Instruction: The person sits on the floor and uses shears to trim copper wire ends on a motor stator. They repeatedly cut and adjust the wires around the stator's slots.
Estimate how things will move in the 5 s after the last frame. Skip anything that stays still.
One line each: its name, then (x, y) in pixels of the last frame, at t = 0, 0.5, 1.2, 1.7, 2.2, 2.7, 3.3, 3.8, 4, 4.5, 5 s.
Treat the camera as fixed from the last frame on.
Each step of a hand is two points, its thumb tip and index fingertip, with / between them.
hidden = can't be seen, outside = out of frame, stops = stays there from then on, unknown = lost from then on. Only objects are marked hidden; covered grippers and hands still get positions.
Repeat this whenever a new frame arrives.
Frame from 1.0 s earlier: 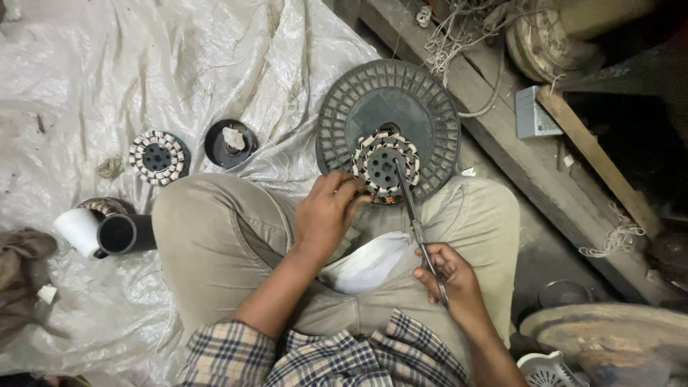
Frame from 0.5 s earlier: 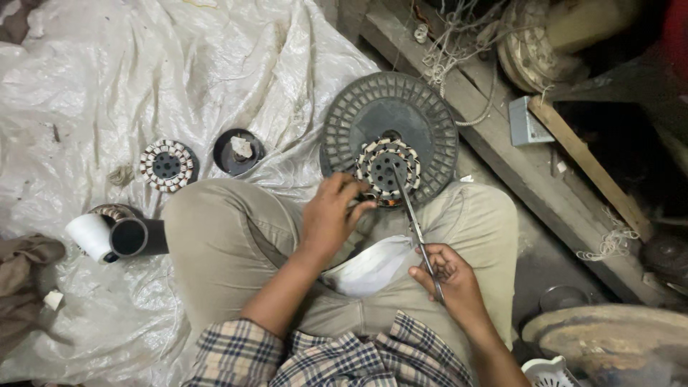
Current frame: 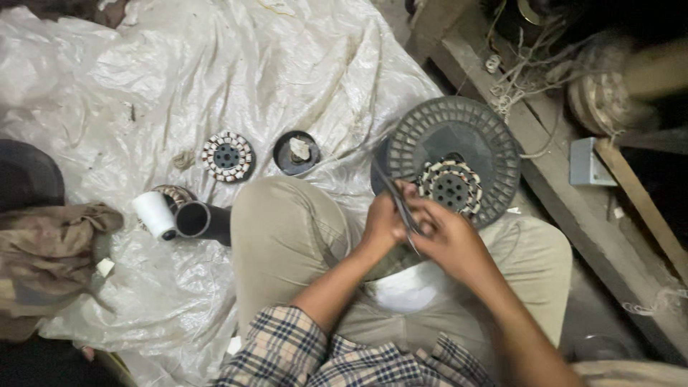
metal shears: (401, 206) (334, 105) (359, 109) stops
left hand: (407, 204)/(410, 200) (411, 207)/(410, 204) (411, 215)/(404, 209) (407, 198)/(411, 182) (425, 200)/(421, 192) (426, 196)/(419, 192) (437, 220)/(430, 195) (419, 216)/(396, 221) (405, 208)/(384, 213) (431, 217)/(430, 202) (429, 224)/(426, 199)
right hand: (406, 238)/(410, 209) (354, 135)/(347, 128) (431, 210)/(434, 203) (440, 203)/(443, 198) (436, 198)/(440, 193) (444, 192)/(447, 187) (442, 191)/(445, 186) (435, 204)/(438, 198) (437, 216)/(438, 207) (440, 203)/(446, 200) (446, 190)/(447, 185)

